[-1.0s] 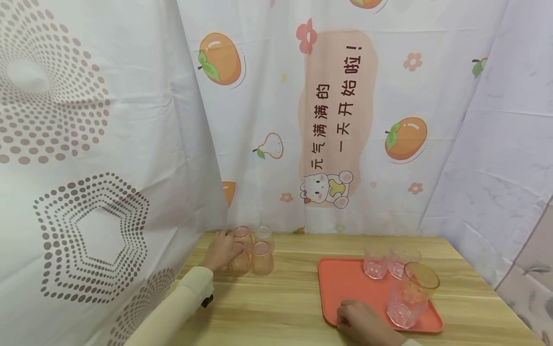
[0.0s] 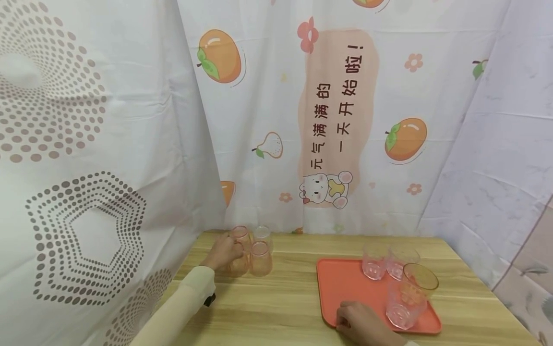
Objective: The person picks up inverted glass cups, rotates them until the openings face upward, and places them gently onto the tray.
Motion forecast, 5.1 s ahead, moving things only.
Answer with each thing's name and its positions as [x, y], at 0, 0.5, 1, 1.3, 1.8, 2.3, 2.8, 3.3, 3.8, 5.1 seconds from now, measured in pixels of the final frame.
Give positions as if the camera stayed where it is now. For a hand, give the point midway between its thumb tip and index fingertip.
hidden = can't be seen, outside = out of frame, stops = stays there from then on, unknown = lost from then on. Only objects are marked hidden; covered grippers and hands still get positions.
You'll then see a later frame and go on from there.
pink glass cup: [239, 260] [238, 260] [239, 261] [238, 260] [237, 261] [233, 268] [238, 278] [251, 286] [265, 292] [301, 299]
left hand: [236, 255] [236, 256] [236, 255] [237, 254] [237, 253] [228, 259] [236, 268] [250, 277] [261, 281] [290, 287]
right hand: [339, 336] [339, 335] [339, 335] [339, 334] [339, 335] [339, 335] [340, 335] [339, 336] [337, 336] [322, 315]

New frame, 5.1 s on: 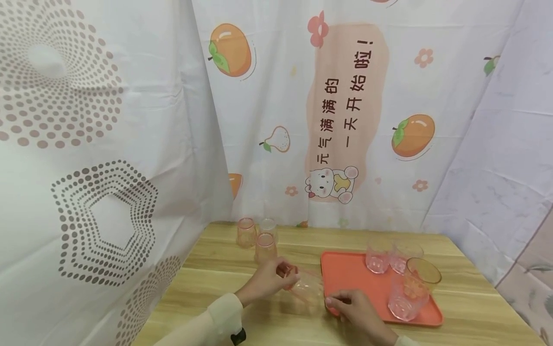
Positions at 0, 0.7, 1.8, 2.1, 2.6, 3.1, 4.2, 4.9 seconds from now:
pink glass cup: [305, 287] [312, 287] [330, 277] [333, 276] [340, 274] [348, 276] [368, 275] [376, 276]
left hand: [295, 277] [301, 279] [307, 299] [312, 302] [316, 308] [321, 309] stops
right hand: [325, 304] [328, 296] [340, 288] [343, 286] [350, 285] [355, 286] [371, 286] [376, 284]

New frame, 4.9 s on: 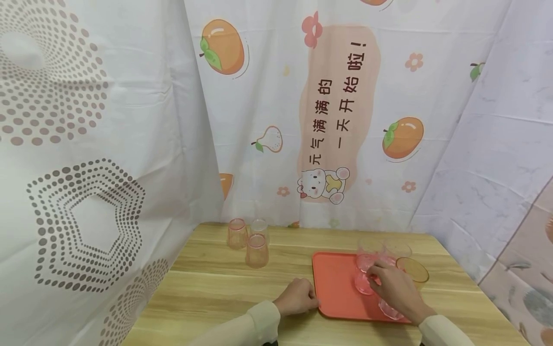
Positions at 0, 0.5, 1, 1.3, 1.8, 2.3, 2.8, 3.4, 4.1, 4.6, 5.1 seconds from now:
left hand: [314, 311] [314, 311] [314, 311] [314, 311] [314, 311] [315, 311] [316, 312] [301, 280] [267, 245] [258, 246] [257, 245]
right hand: [368, 284] [367, 283] [358, 284] [350, 292] [340, 307] [330, 321] stops

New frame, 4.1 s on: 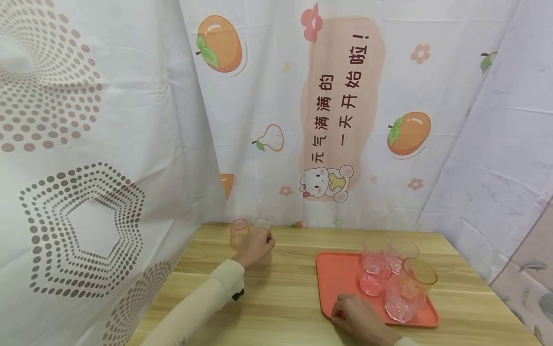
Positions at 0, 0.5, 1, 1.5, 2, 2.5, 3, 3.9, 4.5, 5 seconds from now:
pink glass cup: [260, 255] [260, 255] [260, 252] [260, 252] [260, 252] [261, 255] [268, 262] [283, 279] [293, 287] [304, 290]
left hand: [269, 246] [260, 247] [259, 246] [260, 248] [257, 249] [256, 251] [260, 254] [279, 269] [293, 278] [305, 280]

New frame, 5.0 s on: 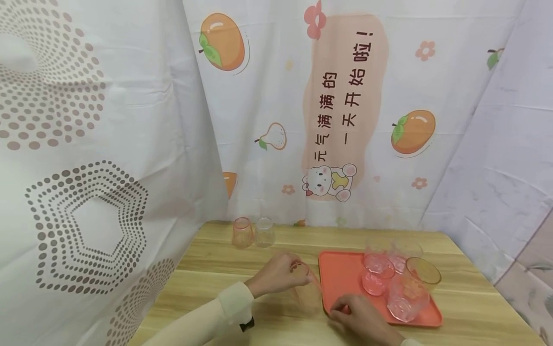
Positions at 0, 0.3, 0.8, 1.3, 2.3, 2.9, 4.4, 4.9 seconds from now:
pink glass cup: [307, 288] [311, 289] [315, 288] [316, 286] [322, 280] [329, 266] [345, 257] [348, 254]
left hand: [307, 279] [309, 281] [307, 282] [303, 289] [303, 306] [311, 311] [319, 311] [320, 312]
right hand: [328, 320] [326, 310] [328, 301] [330, 297] [332, 290] [338, 278] [347, 264] [349, 261]

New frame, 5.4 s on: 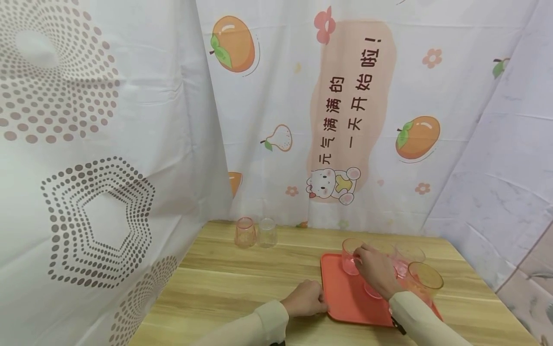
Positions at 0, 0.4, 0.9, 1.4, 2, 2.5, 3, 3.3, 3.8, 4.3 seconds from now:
left hand: [323, 314] [323, 315] [323, 314] [323, 314] [322, 312] [322, 313] [320, 309] [308, 294] [275, 251] [264, 234]
right hand: [355, 262] [354, 263] [348, 275] [343, 297] [337, 319] [335, 328] stops

